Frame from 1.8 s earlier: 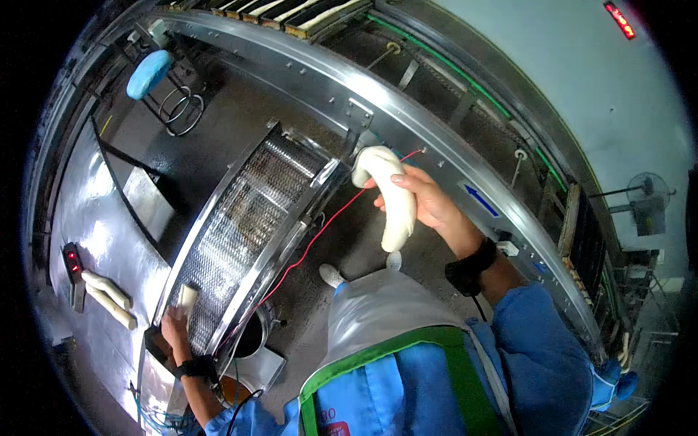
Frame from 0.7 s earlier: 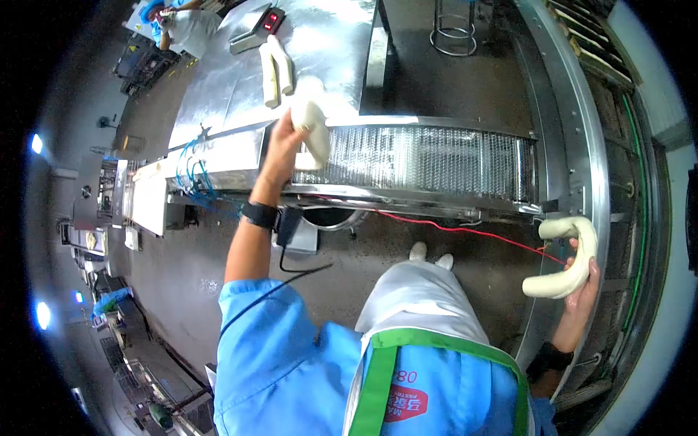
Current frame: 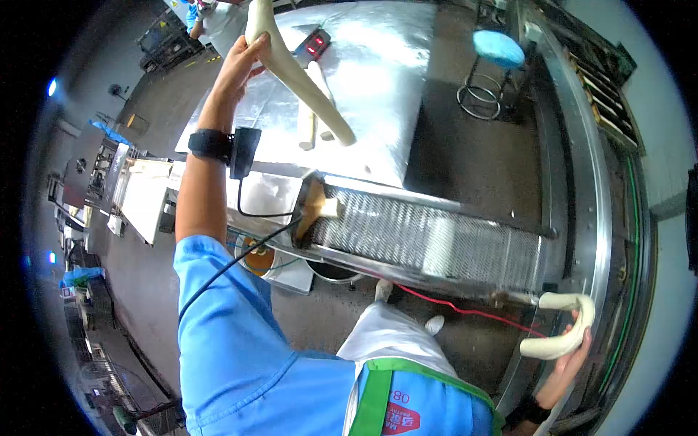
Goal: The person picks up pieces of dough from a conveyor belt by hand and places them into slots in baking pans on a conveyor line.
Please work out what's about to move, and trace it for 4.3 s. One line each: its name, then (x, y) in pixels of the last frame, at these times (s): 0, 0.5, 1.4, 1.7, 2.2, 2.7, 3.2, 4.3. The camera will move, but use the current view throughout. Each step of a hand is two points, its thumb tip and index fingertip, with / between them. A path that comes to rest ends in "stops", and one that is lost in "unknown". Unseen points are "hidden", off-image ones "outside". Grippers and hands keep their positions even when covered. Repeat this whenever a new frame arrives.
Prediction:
pale dough log: (580, 329) (575, 307) (574, 410) (611, 426) (602, 389) (606, 396) stops
pale dough log: (286, 68) (259, 90) (470, 105) hidden (626, 373) stops
pale dough log: (328, 207) (328, 207) (328, 207) (328, 207) (328, 207) (427, 284) hidden (582, 422)
pale dough log: hidden hidden hidden hidden hidden (325, 265) hidden (367, 257)
black five-slot baking pan: hidden hidden (593, 421) (593, 421) (593, 421) (600, 420) (597, 434) (576, 435)
left hand: (263, 33)/(266, 36) (253, 63)/(254, 71) (488, 100)/(490, 102) (653, 346)/(672, 323) (572, 343)/(591, 336) (379, 283)/(386, 262) unknown
right hand: (589, 328)/(585, 312) (582, 299)/(578, 287) (578, 417)/(591, 395) unknown

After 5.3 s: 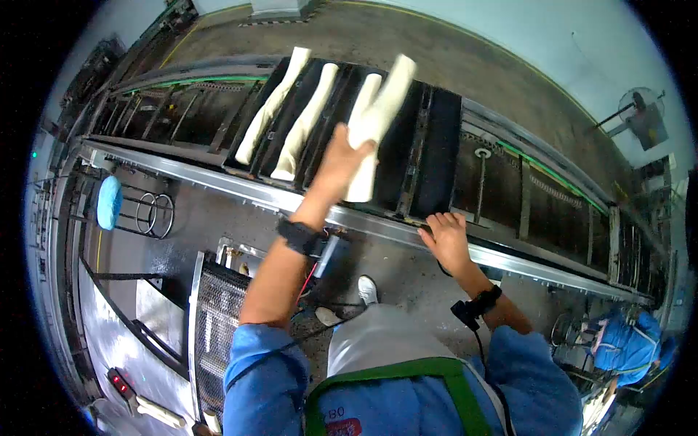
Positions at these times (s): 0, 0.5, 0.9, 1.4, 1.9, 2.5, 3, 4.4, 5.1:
pale dough log: (273, 105) (296, 92) (289, 112) (167, 133) stops
pale dough log: (376, 122) (418, 143) (418, 143) (422, 129) (228, 176) stops
pale dough log: hidden hidden hidden (207, 382) (207, 382) (210, 361) (257, 121) (262, 199) (262, 199)
pale dough log: hidden hidden hidden hidden hidden (207, 434) hidden (231, 411) (225, 408)
black five-slot baking pan: (354, 136) (371, 135) (377, 135) (375, 137) (354, 140) (350, 135) (360, 140) (218, 138) (218, 138)
left hand: (371, 148)/(356, 134) (272, 132)/(277, 109) (272, 146)/(276, 126) (412, 176)/(412, 165) (319, 261)/(314, 236) (217, 393)/(210, 384) (270, 169)/(273, 120) (245, 419)/(225, 411) (235, 416)/(235, 402)
right hand: (423, 231)/(432, 225) (441, 236)/(449, 230) (449, 237)/(456, 230) (443, 234)/(449, 228) (431, 230)/(437, 220) (423, 232)/(430, 215) (427, 245)/(433, 234) (320, 367)/(308, 355) (277, 406)/(271, 392)

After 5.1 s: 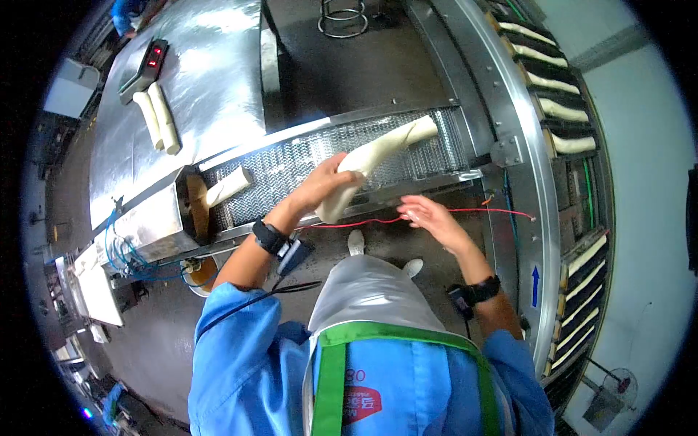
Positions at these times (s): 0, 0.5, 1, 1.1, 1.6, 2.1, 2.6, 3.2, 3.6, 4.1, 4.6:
pale dough log: (371, 156) (429, 177) (496, 216) (525, 240) (600, 347) (560, 337) (563, 319) (560, 276) stops
pale dough log: (226, 187) (245, 184) (247, 166) (258, 171) (537, 199) (569, 321) (566, 299) (566, 252) stops
pale dough log: hidden hidden hidden hidden hidden hidden hidden (295, 247) (292, 221) (469, 285) (591, 299)
black five-slot baking pan: hidden hidden (568, 375) (568, 375) (568, 375) (568, 375) (568, 375) (550, 335) (548, 324) (559, 311) (572, 318)
left hand: (360, 176)/(361, 167) (243, 196)/(238, 177) (220, 181)/(215, 166) (231, 175)/(227, 161) (568, 241)/(561, 199) (571, 324)/(570, 312) (550, 316)/(553, 314) (434, 242)/(446, 230) (253, 228)/(247, 219) (416, 265)/(403, 224) (588, 304)/(587, 293)
right hand: (408, 215)/(404, 200) (433, 184)/(419, 183) (524, 219)/(507, 206) (550, 253)/(534, 235) (610, 356)/(610, 342) (556, 342)/(554, 340) (543, 328)/(555, 323) (520, 347)/(531, 348) (516, 343)/(530, 344) (514, 349)/(530, 351) (515, 349)/(530, 346)

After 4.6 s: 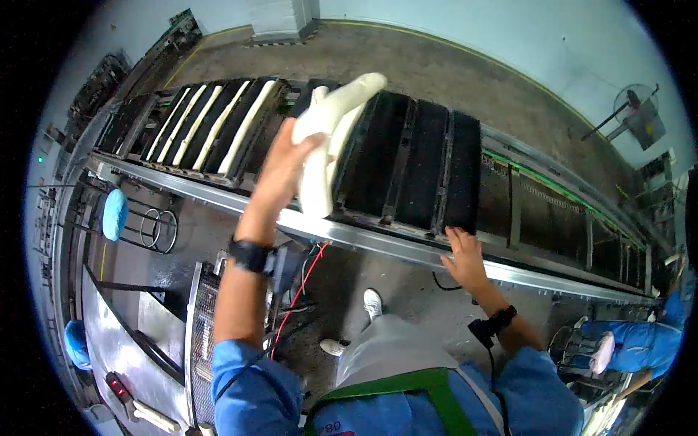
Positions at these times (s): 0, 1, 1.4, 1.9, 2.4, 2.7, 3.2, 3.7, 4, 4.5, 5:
pale dough log: (322, 125) (381, 166) (399, 156) stops
pale dough log: hidden (246, 428) (241, 427) (243, 399) (395, 212) (447, 168) (435, 168) stops
pale dough log: hidden hidden hidden hidden hidden (251, 433) (251, 433) (247, 409) (249, 404) (364, 278) (492, 173)
black five-slot baking pan: (387, 158) (390, 181) (392, 184) (392, 186) (437, 171) (439, 168) (410, 187) (402, 174) (399, 176) (432, 167) (446, 151)
left hand: (321, 139)/(316, 132) (366, 222)/(367, 206) (243, 396)/(226, 391) (243, 418)/(233, 409) (380, 217)/(363, 185) (438, 186)/(425, 169) (378, 283)/(376, 264) (247, 431)/(239, 428) (251, 426)/(244, 424) (350, 289)/(328, 257) (466, 200)/(466, 185)
right hand: (444, 258)/(450, 228) (447, 254)/(449, 240) (469, 244)/(472, 228) (465, 246)/(468, 230) (470, 248)/(472, 234) (473, 249)/(475, 233) (481, 253)/(483, 238) (482, 238)/(482, 223) (474, 244)/(476, 228) (469, 250)/(469, 235) (469, 248)/(468, 232)

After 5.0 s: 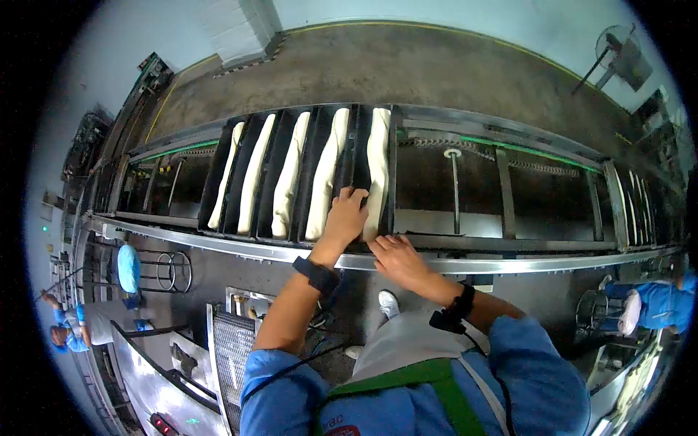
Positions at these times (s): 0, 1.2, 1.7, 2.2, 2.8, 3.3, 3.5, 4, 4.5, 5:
pale dough log: (377, 172) (197, 252) (197, 252) (197, 252) (197, 252) (197, 252) (197, 252) (197, 252) hidden hidden
pale dough log: hidden (253, 426) (263, 413) (271, 398) (267, 393) (289, 348) (314, 325) (419, 289) (609, 283) (588, 242)
pale dough log: hidden hidden hidden hidden outside (261, 429) (257, 428) (236, 432) (271, 345) (433, 308)
black five-slot baking pan: (297, 174) (176, 213) stops
left hand: (366, 209)/(363, 192) outside outside outside outside outside (240, 434)/outside (220, 430)/(216, 411) (300, 409)/(296, 371) (507, 351)/(503, 321)
right hand: (379, 262)/(373, 245) (326, 323)/(315, 302) (313, 394)/(298, 380) (266, 416)/(249, 417) (254, 420)/(244, 410) (259, 410)/(258, 399) (286, 394)/(284, 380) (435, 388)/(435, 371) (621, 341)/(623, 327) (592, 273)/(603, 264)

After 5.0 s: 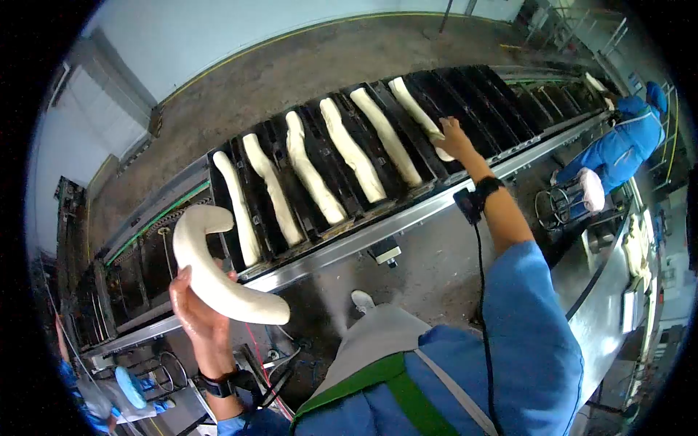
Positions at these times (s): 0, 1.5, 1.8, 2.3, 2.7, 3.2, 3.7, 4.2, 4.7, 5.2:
pale dough log: (420, 117) (246, 206) stops
pale dough log: (204, 278) (352, 151) (352, 151) (352, 151) (352, 151) (352, 151) hidden hidden hidden hidden
pale dough log: hidden hidden outside outside outside (192, 229) (292, 192) (278, 197) stops
pale dough log: hidden hidden hidden outside outside outside outside outside outside (155, 309)
black five-slot baking pan: (464, 114) (381, 131) (350, 173) (365, 212) (334, 225) (329, 200) (291, 220) (272, 248) (277, 264) (293, 245)
left hand: (179, 272)/(192, 249) (360, 230)/(364, 211) (297, 303)/(288, 284) outside outside (194, 249)/(191, 228) (311, 254)/(306, 245) outside outside (187, 402)/(165, 370)
right hand: (431, 136)/(442, 119) (417, 189)/(422, 176) (391, 204)/(403, 187) (391, 226)/(404, 207) (387, 242)/(383, 217) (424, 221)/(418, 198) (406, 237)/(399, 218) (385, 246)/(383, 231) (393, 252)/(393, 240) (398, 248)/(398, 238)

